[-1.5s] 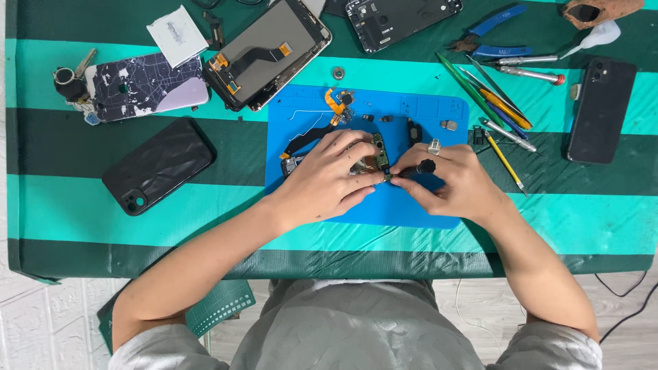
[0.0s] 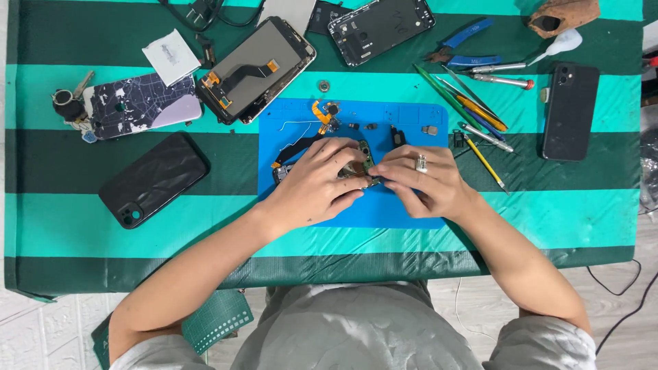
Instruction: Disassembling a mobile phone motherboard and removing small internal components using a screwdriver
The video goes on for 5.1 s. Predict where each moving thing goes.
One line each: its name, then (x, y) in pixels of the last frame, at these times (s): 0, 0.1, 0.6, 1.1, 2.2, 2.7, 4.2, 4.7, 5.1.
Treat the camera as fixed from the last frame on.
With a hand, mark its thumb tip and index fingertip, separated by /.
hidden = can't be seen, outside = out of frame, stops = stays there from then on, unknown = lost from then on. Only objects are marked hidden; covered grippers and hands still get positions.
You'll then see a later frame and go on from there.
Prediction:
black precision screwdriver: hidden hidden hidden hidden hidden hidden hidden (462, 134) (448, 116)
left hand: (363, 189)/(365, 185) (364, 188)/(363, 185) (364, 190)/(360, 187) (362, 188)/(362, 185) (363, 189)/(359, 186) (362, 189)/(360, 185) (362, 190)/(357, 186) (358, 189)/(353, 146) (356, 193)/(363, 144)
right hand: (385, 178)/(373, 171) (376, 180)/(372, 179) (380, 191)/(372, 174) (379, 182)/(375, 171) (373, 181)/(383, 178) (376, 180)/(376, 174) (378, 184)/(380, 186) (440, 128)/(489, 94) (446, 109)/(446, 74)

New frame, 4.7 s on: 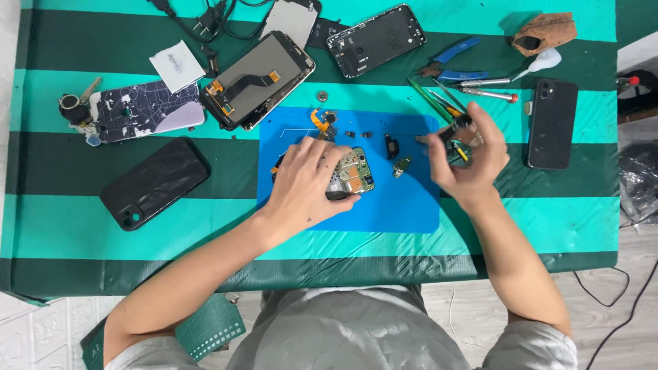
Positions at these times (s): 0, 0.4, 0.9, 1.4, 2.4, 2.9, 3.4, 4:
black precision screwdriver: (447, 132) (437, 119) (401, 163) (382, 164) (371, 166) stops
small dark camera module: (367, 135) (367, 135) (367, 135) (367, 135) (379, 147) (364, 188) stops
left hand: (355, 193)/(350, 151) (352, 197)/(359, 149) (354, 195)/(353, 144) (353, 192)/(347, 145) (350, 201)/(350, 146) (351, 206)/(354, 168) (354, 203)/(351, 189) (353, 199)/(348, 195)
right hand: (431, 136)/(474, 104) (436, 119)/(436, 86) (400, 167)/(390, 158) (381, 146)/(382, 143) (379, 152)/(381, 146) (373, 184)/(370, 192) stops

